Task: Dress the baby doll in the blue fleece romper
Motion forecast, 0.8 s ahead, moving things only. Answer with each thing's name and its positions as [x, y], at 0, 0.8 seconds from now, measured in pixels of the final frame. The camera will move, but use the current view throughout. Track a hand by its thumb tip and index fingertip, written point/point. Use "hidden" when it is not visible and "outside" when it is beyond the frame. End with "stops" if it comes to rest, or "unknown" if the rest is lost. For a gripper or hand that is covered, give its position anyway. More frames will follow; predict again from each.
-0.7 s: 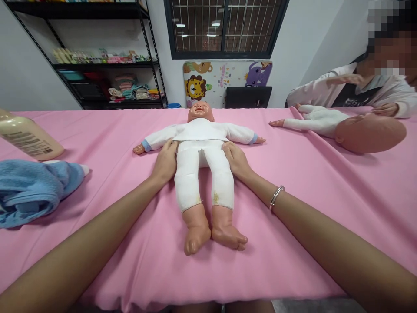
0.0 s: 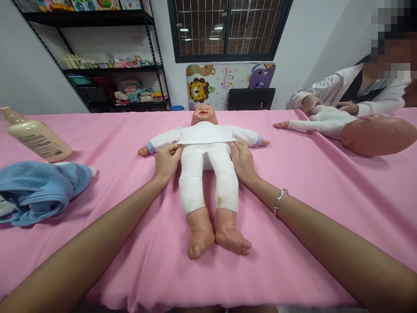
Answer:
left hand: [181, 148]/[184, 148] [181, 156]/[182, 157]

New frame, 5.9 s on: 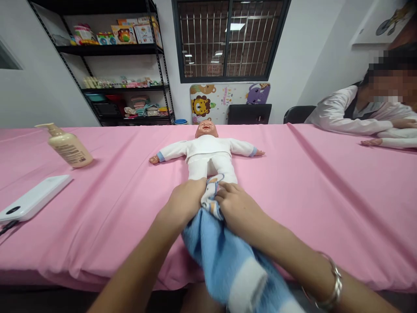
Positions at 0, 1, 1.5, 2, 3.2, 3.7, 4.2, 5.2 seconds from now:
baby doll in white shirt: [209, 157] [208, 149] [206, 147] [206, 148] [206, 154] stops
blue fleece romper: [222, 248] [219, 197] [219, 176] [218, 175] [207, 187] [210, 180] stops
left hand: [210, 194]/[209, 197] [202, 161]/[205, 167] [204, 166]/[211, 160] [207, 164]/[207, 163] [199, 157]/[205, 161] [197, 156]/[200, 160] [192, 155]/[195, 158] [203, 158]/[202, 152]
right hand: [220, 203]/[214, 207] [217, 177]/[203, 162] [217, 162]/[217, 156] [223, 159]/[224, 160] [203, 171]/[202, 155] [209, 170]/[205, 158] [210, 166]/[208, 156] [212, 167]/[210, 154]

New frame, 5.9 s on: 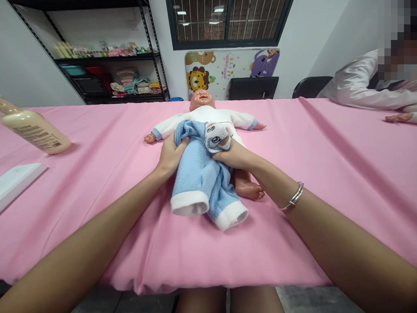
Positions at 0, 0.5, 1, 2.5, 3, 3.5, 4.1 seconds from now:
blue fleece romper: [205, 170] [207, 161] [211, 160] [213, 179] [220, 180] [209, 160] [219, 159]
left hand: [190, 137]/[189, 138] [187, 141]/[175, 143] [194, 156]/[198, 143] [232, 168]/[236, 177] [225, 158]/[231, 154] [204, 133]/[208, 127] [224, 146]/[218, 139]
right hand: [213, 156]/[206, 139] [221, 140]/[216, 136] [222, 124]/[225, 127] unknown

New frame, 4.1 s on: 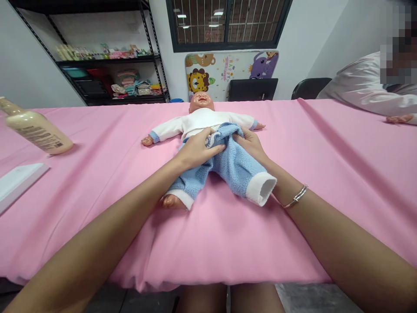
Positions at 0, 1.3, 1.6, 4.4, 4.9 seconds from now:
baby doll in white shirt: [208, 139] [211, 139] [211, 139] [208, 132] [217, 143]
blue fleece romper: [218, 159] [215, 160] [215, 160] [208, 151] [219, 163]
left hand: [224, 146]/[218, 139] [214, 140]/[214, 133] [215, 138]/[215, 136] [187, 134]/[186, 139] [191, 141]/[189, 139]

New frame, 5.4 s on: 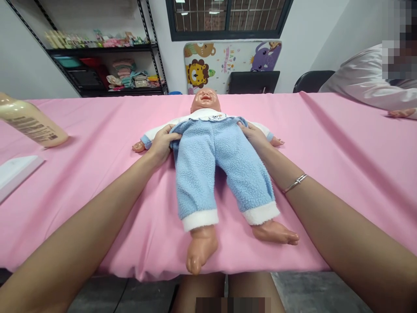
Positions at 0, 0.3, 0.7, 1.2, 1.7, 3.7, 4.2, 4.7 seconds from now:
baby doll in white shirt: [214, 141] [214, 141] [214, 141] [212, 142] [212, 144] [207, 157] [213, 148] [213, 148]
blue fleece romper: [217, 158] [217, 159] [217, 159] [215, 161] [216, 164] [209, 182] [217, 168] [216, 167]
left hand: [183, 138]/[181, 131] [183, 138]/[182, 130] [183, 138]/[181, 132] [183, 134]/[184, 131] [180, 130]/[179, 132] [191, 133]/[187, 113] [186, 128]/[177, 107] [183, 136]/[179, 123]
right hand: [233, 122]/[227, 124] [231, 128]/[227, 126] [231, 129]/[226, 127] [227, 131]/[225, 132] [233, 130]/[229, 128] [157, 104]/[146, 94] unknown

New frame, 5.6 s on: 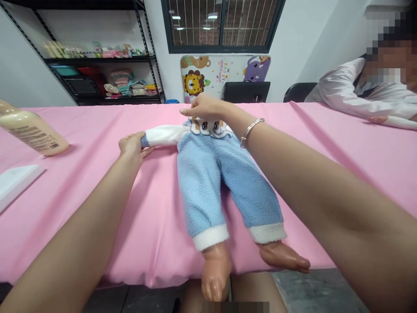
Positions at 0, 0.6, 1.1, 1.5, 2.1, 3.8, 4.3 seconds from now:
left hand: [147, 133]/[139, 134] [152, 134]/[156, 127] [238, 138]/[240, 141] [231, 122]/[242, 114] [232, 121]/[237, 102] [237, 98]/[237, 92] [236, 103]/[233, 94]

